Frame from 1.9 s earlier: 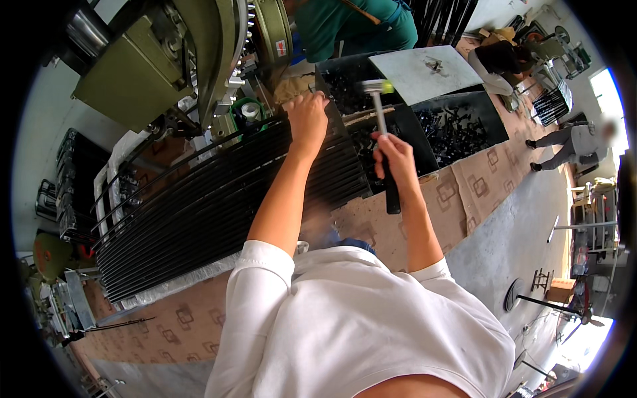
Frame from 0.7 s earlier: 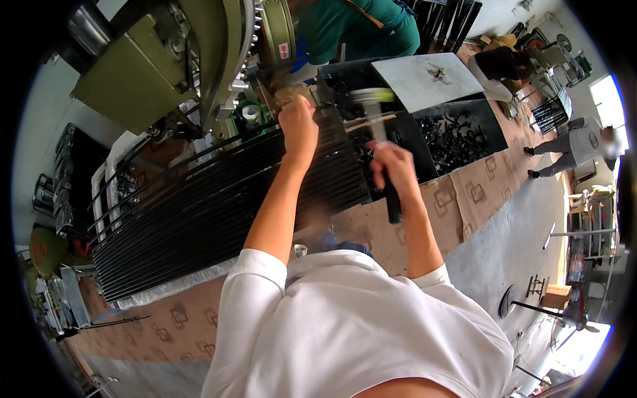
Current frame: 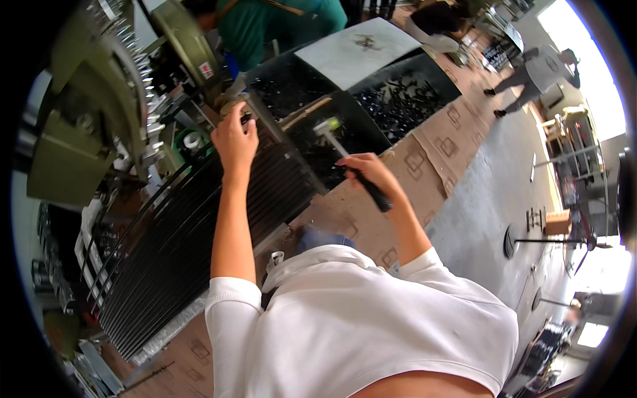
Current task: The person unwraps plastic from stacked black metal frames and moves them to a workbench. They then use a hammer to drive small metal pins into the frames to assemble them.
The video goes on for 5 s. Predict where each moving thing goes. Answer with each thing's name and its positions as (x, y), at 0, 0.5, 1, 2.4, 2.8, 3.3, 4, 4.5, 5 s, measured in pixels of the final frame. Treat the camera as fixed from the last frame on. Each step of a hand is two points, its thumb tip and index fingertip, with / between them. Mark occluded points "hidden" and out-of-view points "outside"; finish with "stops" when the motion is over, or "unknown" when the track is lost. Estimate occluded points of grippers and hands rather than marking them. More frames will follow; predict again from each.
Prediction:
hammer with yellow-green tip and black grip: (351, 165) (341, 184) stops
long black metal tube: (159, 194) (159, 194) (142, 211) (126, 233) (140, 212) stops
small metal pin: hidden hidden hidden (181, 235) (184, 179) (184, 181) (190, 176) stops
left hand: (250, 118)/(244, 105) (255, 117)/(249, 105) (254, 119)/(250, 102) (162, 223)/(162, 219) (143, 220)/(137, 211) (142, 223)/(135, 215) (139, 225)/(138, 223) stops
right hand: (347, 158)/(340, 163) (384, 124)/(382, 120) (395, 101)/(398, 101) (185, 230)/(187, 236) (186, 181)/(189, 185) (186, 180)/(189, 185) (193, 176)/(201, 183) stops

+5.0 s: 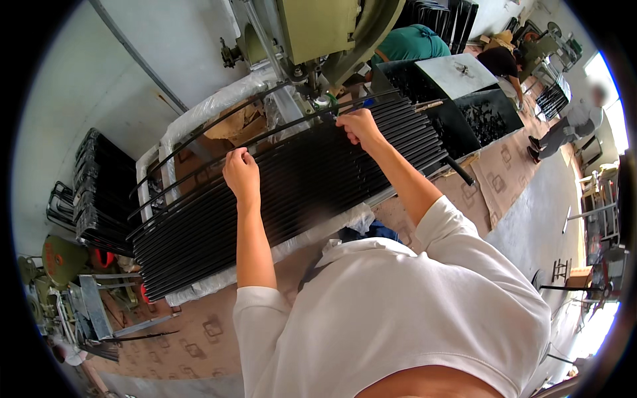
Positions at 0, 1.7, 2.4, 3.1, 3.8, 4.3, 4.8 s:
long black metal tube: (267, 134) (243, 108) stops
long black metal tube: (274, 145) (274, 145) (284, 118) (288, 116) (287, 119) (290, 125) (316, 111)
left hand: (245, 153)/(244, 150) (230, 143)/(224, 136) (249, 135)/(246, 132) (259, 131)/(257, 128) (260, 132)/(257, 129) (261, 141)/(256, 130) (395, 118)/(396, 110)
right hand: (339, 121)/(342, 126) (345, 76)/(341, 75) (348, 94)/(349, 96) (361, 92)/(362, 95) (359, 94)/(359, 97) (399, 89)/(397, 83) (438, 164)/(434, 151)

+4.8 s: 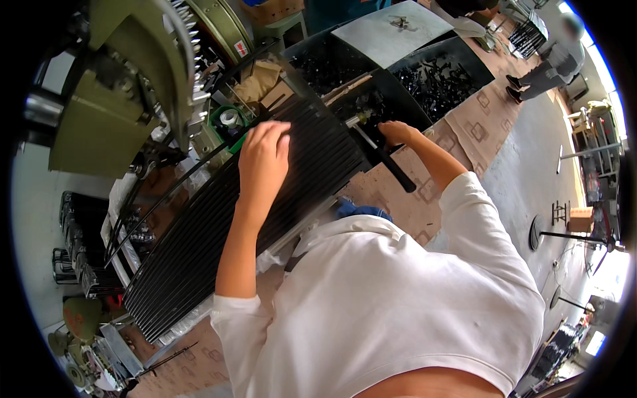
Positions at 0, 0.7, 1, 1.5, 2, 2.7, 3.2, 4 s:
hammer with yellow-green tip and black grip: (381, 154) (381, 154) (381, 154) (381, 154) (382, 151) (382, 117) (370, 123) (377, 119)
long black metal tube: (187, 175) (199, 167) (195, 169) stops
small black plastic end plug: hidden (320, 83) (296, 85) (296, 87) (298, 91) stops
left hand: (286, 137)/(285, 126) (288, 96)/(288, 87) (287, 100)/(286, 89) (286, 98)/(285, 89) (292, 95)/(287, 92) (293, 96)/(289, 94) (292, 96)/(287, 93) (297, 92)/(292, 92)
right hand: (387, 145)/(381, 130) (323, 81)/(319, 84) (299, 86)/(298, 87) (300, 90)/(299, 89) (346, 129)/(357, 120) (358, 104)/(348, 109) (351, 109)/(341, 113) (361, 102)/(355, 108)

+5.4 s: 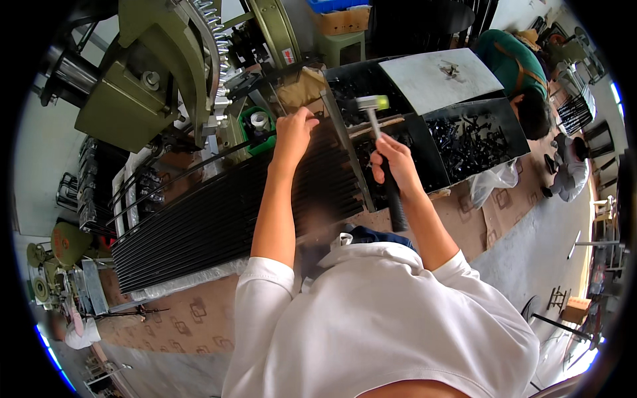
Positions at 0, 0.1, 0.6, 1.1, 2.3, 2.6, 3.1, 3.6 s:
hammer with yellow-green tip and black grip: (384, 161) (370, 164) (393, 195) (402, 192) stops
small metal pin: hidden hidden hidden hidden (355, 156) (259, 189) (240, 148) (244, 148)
left hand: (314, 119)/(308, 115) (313, 117)/(308, 114) (316, 119)/(310, 115) (306, 122)/(315, 111) (335, 160)/(330, 140) (241, 188)/(242, 180) (197, 208)/(192, 197) (188, 207)/(184, 197)
right hand: (378, 139)/(374, 146) (366, 141)/(360, 148) (385, 173)/(385, 187) (436, 153)/(441, 151) (362, 159)/(355, 153) (262, 192)/(265, 185) (239, 148)/(245, 152) (244, 150)/(254, 154)

